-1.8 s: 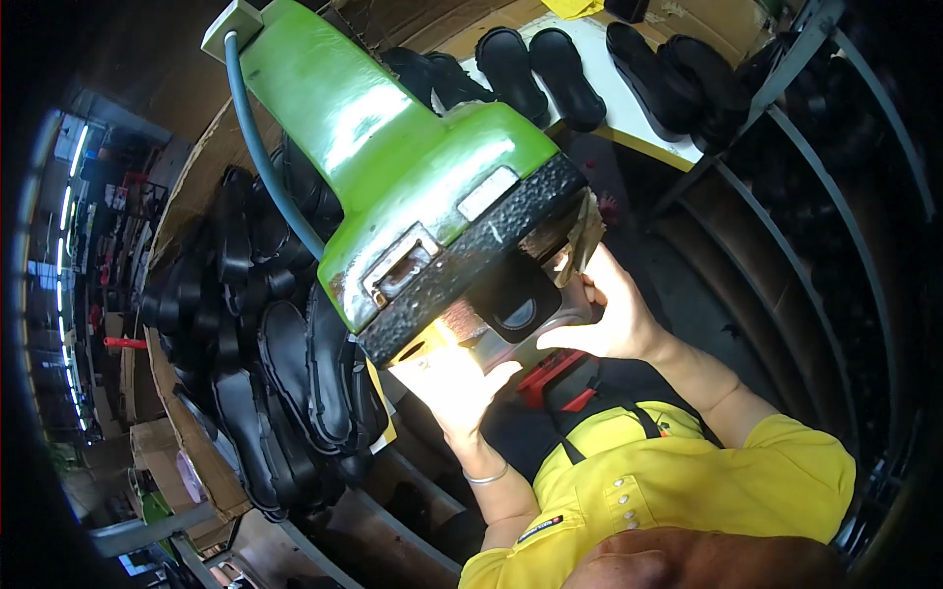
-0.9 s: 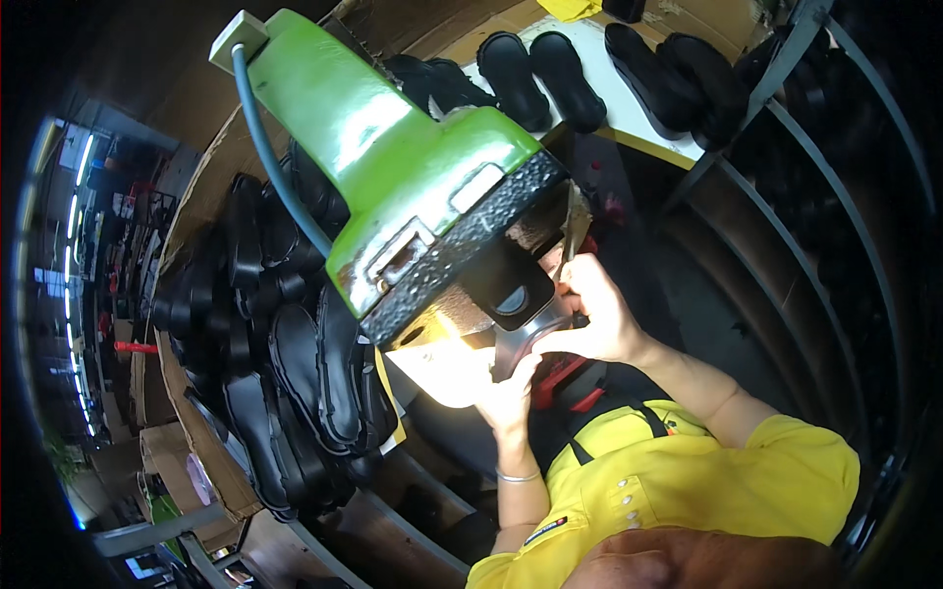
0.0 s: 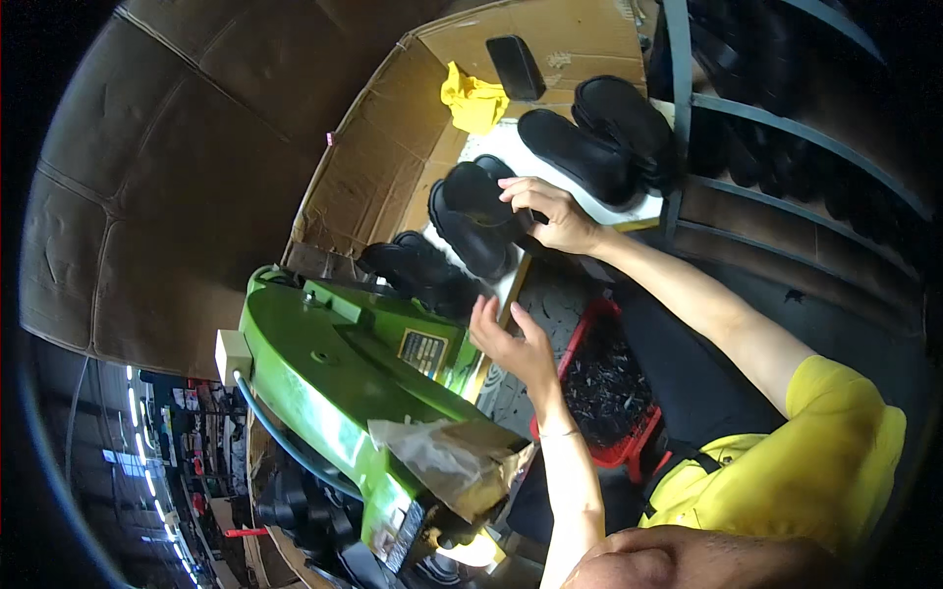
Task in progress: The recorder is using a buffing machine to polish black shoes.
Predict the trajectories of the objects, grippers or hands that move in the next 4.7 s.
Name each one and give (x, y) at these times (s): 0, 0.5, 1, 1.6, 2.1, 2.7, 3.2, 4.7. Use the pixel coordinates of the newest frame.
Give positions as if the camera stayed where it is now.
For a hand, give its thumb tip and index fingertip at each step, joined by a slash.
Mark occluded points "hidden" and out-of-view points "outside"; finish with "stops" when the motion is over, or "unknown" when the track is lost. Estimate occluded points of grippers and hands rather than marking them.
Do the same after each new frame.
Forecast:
black shoe sole: (480, 211) (500, 192) (445, 267) stops
black shoe sole: (446, 221) (499, 260) (564, 496) (593, 442) (588, 399) (581, 391) (556, 462) (545, 480)
left hand: (513, 307)/(495, 301) (563, 303)/(549, 289) (592, 485)/(561, 495) (579, 438)/(565, 465) (586, 449)/(554, 450) (581, 446)/(545, 445) (520, 509)/(490, 488) (556, 484)/(532, 491)
right hand: (526, 220)/(516, 208) (536, 247)/(539, 220) (578, 360)/(537, 299) (647, 437)/(629, 425) (617, 314)/(600, 271) (594, 302)/(576, 256) (594, 378)/(588, 336) (563, 461)/(553, 425)

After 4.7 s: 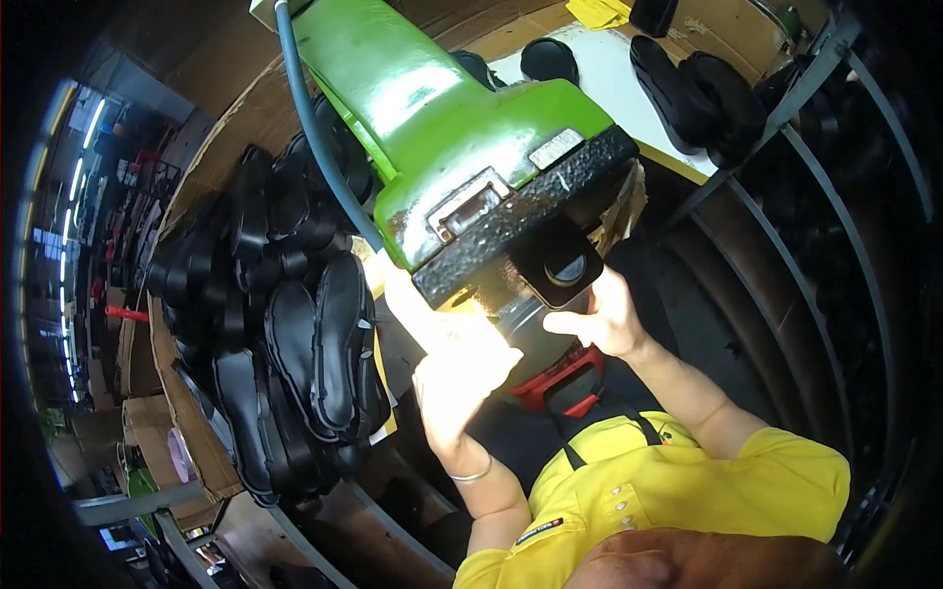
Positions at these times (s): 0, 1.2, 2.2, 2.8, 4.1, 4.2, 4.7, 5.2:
black shoe sole: (528, 336) (587, 307) (545, 331) (563, 314) (553, 328) (553, 321) (533, 324) (548, 314)
left hand: (518, 355)/(488, 352) (555, 318)/(526, 305) (494, 343)/(458, 326) (537, 317)/(503, 306) (542, 364)/(513, 364) (546, 357)/(511, 346) (523, 363)/(489, 355) (545, 340)/(507, 323)
right hand: (547, 327)/(552, 283) (651, 300)/(649, 276) (623, 273)/(625, 229) (609, 280)/(609, 230) (555, 351)/(572, 261) (571, 336)/(588, 253) (546, 350)/(564, 265) (562, 330)/(591, 255)

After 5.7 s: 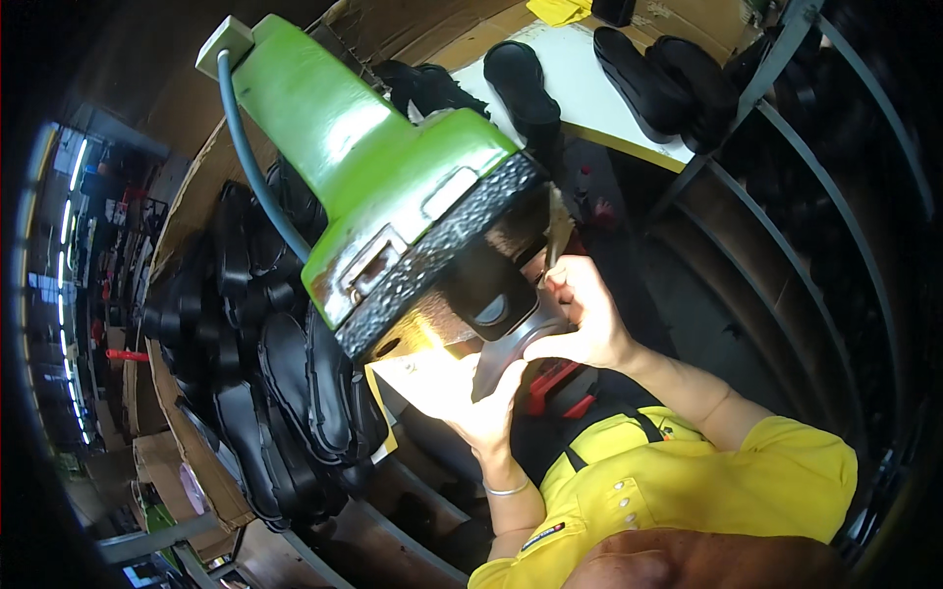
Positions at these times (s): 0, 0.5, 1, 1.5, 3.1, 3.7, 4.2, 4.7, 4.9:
black shoe sole: (519, 342) (500, 346) (565, 116) (511, 63) stops
black shoe sole: (446, 91) (446, 91) (446, 91) (454, 92) (569, 291) (529, 328) (497, 358) (536, 333) (519, 349)
left hand: (513, 361)/(482, 358) (512, 373)/(503, 351) (516, 316)/(524, 312) (530, 329)/(533, 332) (534, 334)/(501, 328) (480, 388)/(433, 358) (469, 427)/(436, 406) (513, 317)/(489, 323) (500, 341)/(479, 349)
right hand: (530, 361)/(547, 273) (501, 370)/(523, 299) (590, 169)/(608, 135) (457, 134)/(458, 109) (634, 235)/(639, 206) (600, 267)/(604, 238) (535, 315)/(541, 279) (572, 286)/(569, 257) (544, 325)/(542, 289)

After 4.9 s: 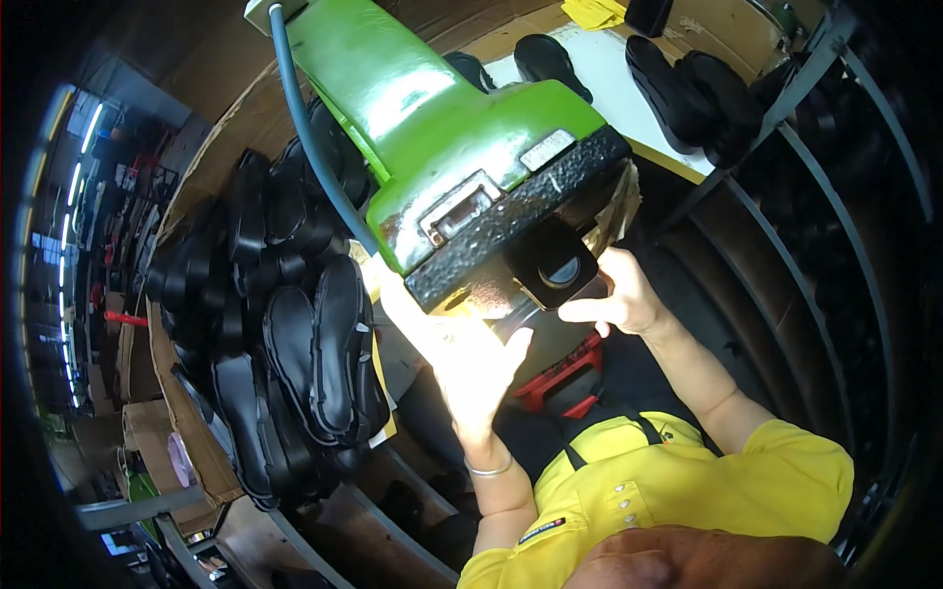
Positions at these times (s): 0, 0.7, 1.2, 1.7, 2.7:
black shoe sole: (538, 339) (567, 323) (593, 301) (596, 278) (562, 312)
left hand: (514, 331)/(492, 338) (554, 314)/(531, 309) (559, 317)/(535, 304) (522, 323)/(484, 312) (536, 324)/(488, 310)
right hand: (564, 317)/(563, 282) (567, 355)/(556, 306) (650, 278)/(650, 242) (654, 244)/(652, 191) (604, 276)/(608, 220)

